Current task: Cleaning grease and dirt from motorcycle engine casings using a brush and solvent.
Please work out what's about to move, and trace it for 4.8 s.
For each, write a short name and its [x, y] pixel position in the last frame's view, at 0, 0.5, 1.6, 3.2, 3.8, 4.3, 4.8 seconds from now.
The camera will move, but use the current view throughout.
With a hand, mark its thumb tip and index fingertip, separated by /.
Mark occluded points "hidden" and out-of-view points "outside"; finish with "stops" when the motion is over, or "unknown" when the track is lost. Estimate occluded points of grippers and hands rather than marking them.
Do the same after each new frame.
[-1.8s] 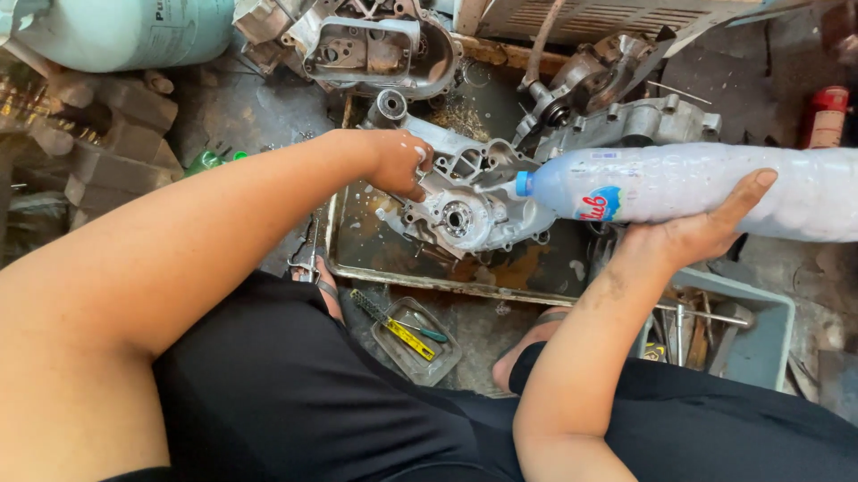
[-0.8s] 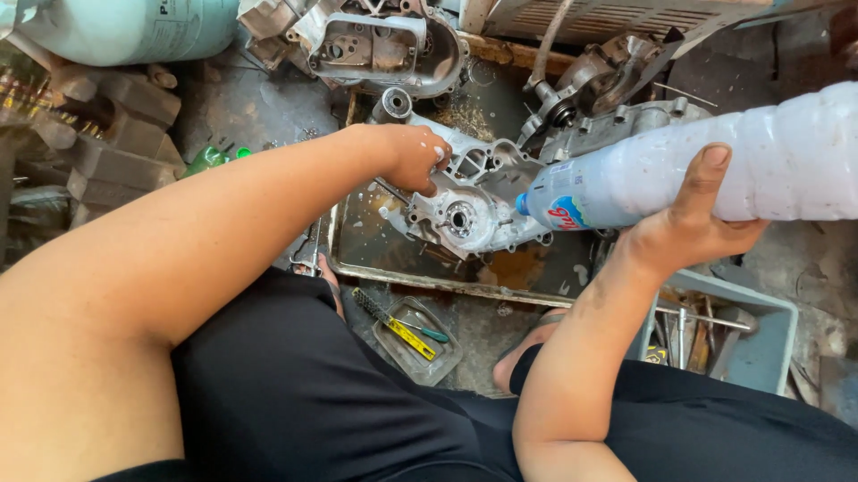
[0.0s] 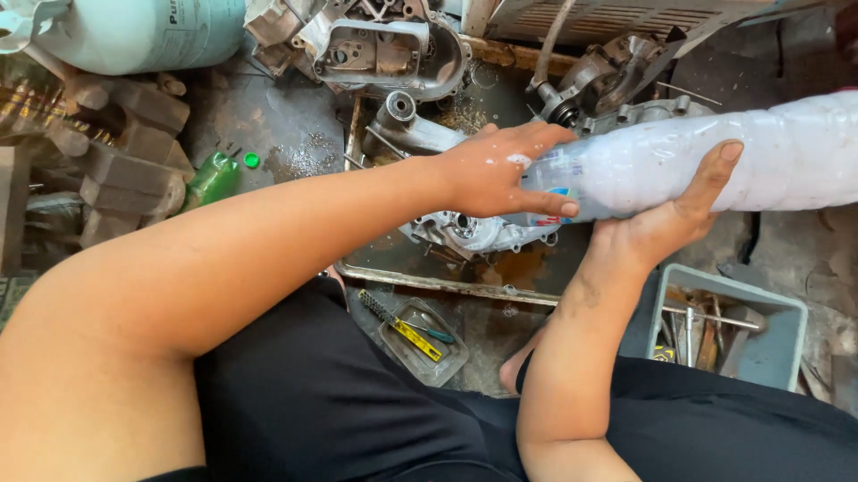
large plastic bottle with blue cap: [697, 163] [700, 186] [697, 188] [671, 176] [614, 124] [356, 136] [190, 144]
left hand: [571, 210]/[575, 142] [540, 115]/[540, 152] [509, 120]/[507, 174] [508, 120]/[505, 172] [518, 56]/[490, 56] unknown
right hand: [730, 153]/[728, 137] [780, 186]/[773, 153] [776, 199]/[746, 161] [744, 179]/[727, 142] [696, 148]/[661, 100] [335, 174]/[255, 210] [373, 293]/[377, 283]

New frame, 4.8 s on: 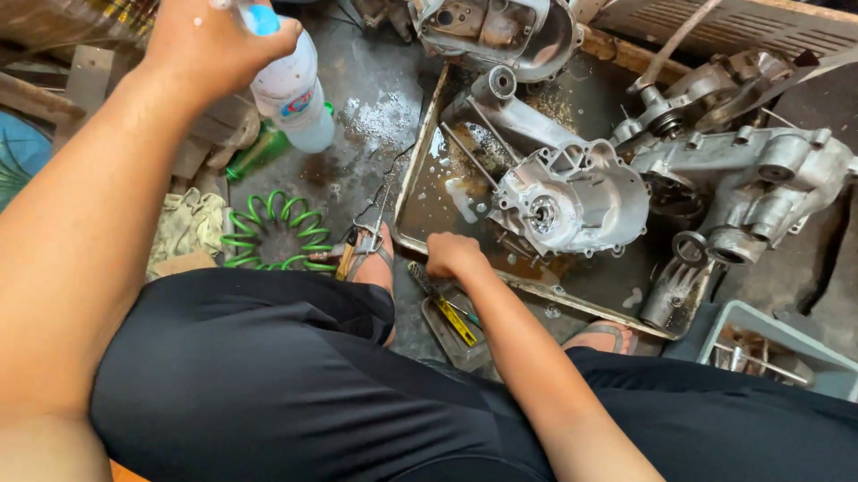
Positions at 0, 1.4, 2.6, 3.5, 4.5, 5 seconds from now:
large plastic bottle with blue cap: [288, 80] [309, 89] stops
small black-handled cleaning brush: hidden [364, 228] [600, 198] [609, 190] [584, 201] [589, 190]
left hand: [289, 23]/[246, 20] [418, 83]/[415, 71] [486, 191]/[512, 158] stops
right hand: [436, 268]/[439, 259] [356, 228]/[367, 224] [591, 195]/[598, 203] [600, 192]/[608, 199] [575, 195]/[573, 199] [585, 173]/[582, 188]

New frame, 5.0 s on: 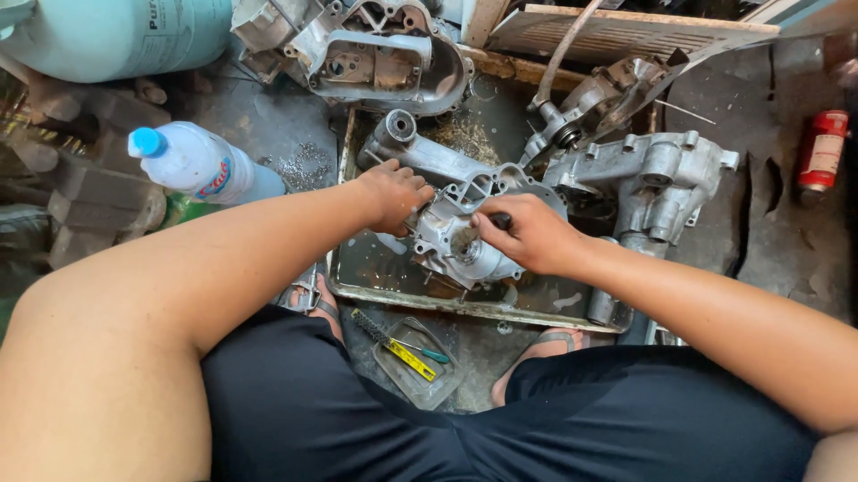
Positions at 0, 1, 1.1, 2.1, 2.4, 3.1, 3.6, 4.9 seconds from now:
small black-handled cleaning brush: [481, 229] [449, 201] [459, 209] [476, 234] [496, 221] [540, 219] [524, 221] [520, 235]
left hand: [404, 233]/[422, 197] [399, 239]/[397, 178] [398, 239]/[396, 179] [400, 233]/[416, 188] stops
right hand: [473, 215]/[476, 227] [458, 207]/[449, 208] [460, 203]/[455, 208] [467, 229]/[468, 229] [482, 226]/[487, 228] [532, 225]/[538, 230] [519, 211]/[516, 226] [512, 236]/[507, 229]

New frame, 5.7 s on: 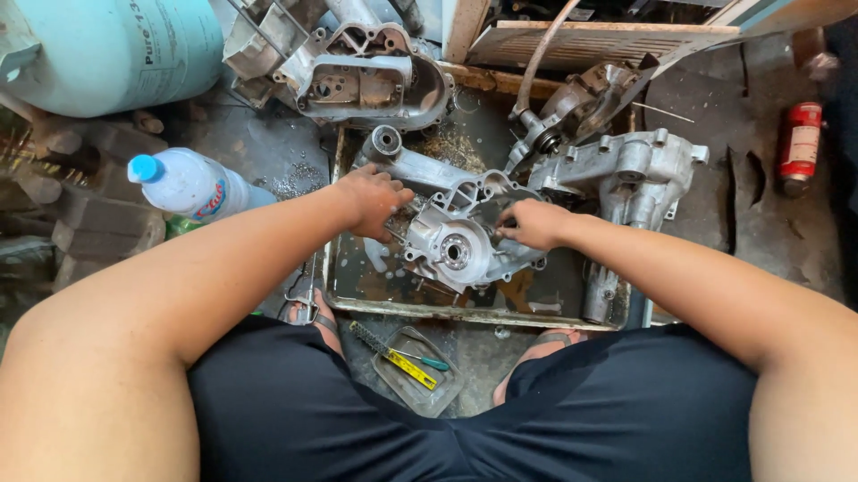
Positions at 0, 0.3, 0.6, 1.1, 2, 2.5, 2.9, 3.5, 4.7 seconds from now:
small black-handled cleaning brush: [507, 224] [497, 207] [485, 222] [468, 246] [466, 234] [465, 232] [449, 220] [426, 217] [447, 224]
right hand: [497, 230]/[498, 230] [486, 213]/[493, 212] [481, 220]/[484, 221] [458, 243]/[465, 253] [460, 234]/[457, 239] [458, 228]/[462, 231] [447, 219]/[445, 220] [427, 225]/[431, 222] [440, 230]/[455, 229]

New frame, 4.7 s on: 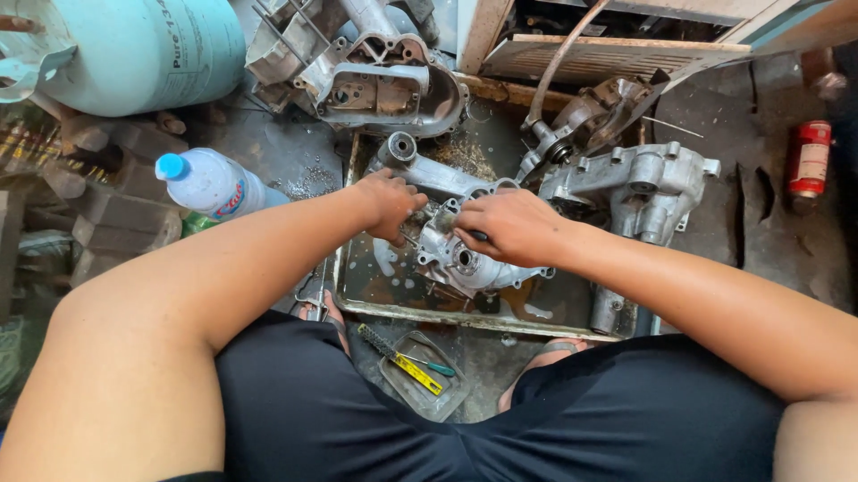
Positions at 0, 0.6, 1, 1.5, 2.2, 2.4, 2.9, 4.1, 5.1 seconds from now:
small black-handled cleaning brush: [464, 226] [488, 245] [479, 241] [489, 234] [488, 239] [468, 226] [468, 230] [505, 247] [462, 224]
right hand: [457, 232]/[471, 232] [483, 249]/[497, 258] [475, 237]/[487, 245] [484, 239]/[494, 241] [485, 244]/[490, 248] [462, 224]/[460, 226] [460, 231]/[469, 234] [514, 249]/[502, 245] [460, 231]/[462, 231]

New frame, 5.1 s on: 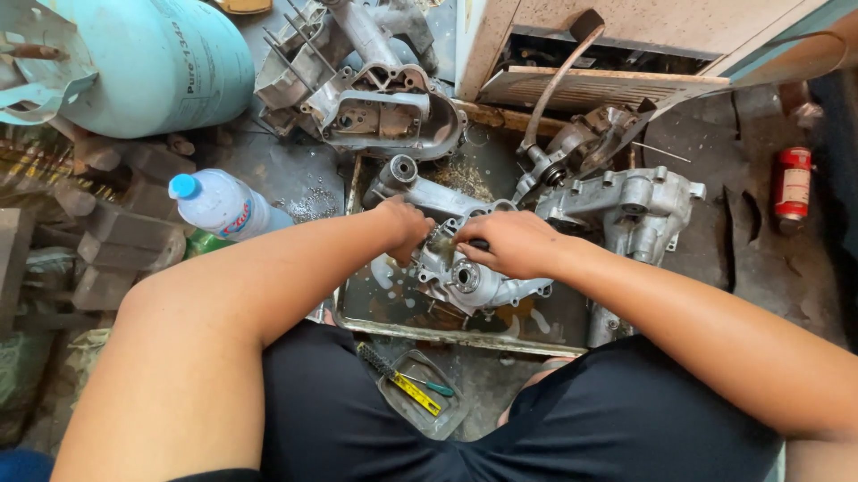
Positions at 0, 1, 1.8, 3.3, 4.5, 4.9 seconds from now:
small black-handled cleaning brush: [460, 241] [466, 250] [475, 255] [486, 243] [468, 246] [471, 248]
right hand: [458, 248]/[459, 248] [458, 253]/[466, 253] [472, 250]/[467, 254] [487, 243]/[489, 247] [465, 248]/[464, 250] [463, 250]/[462, 253]

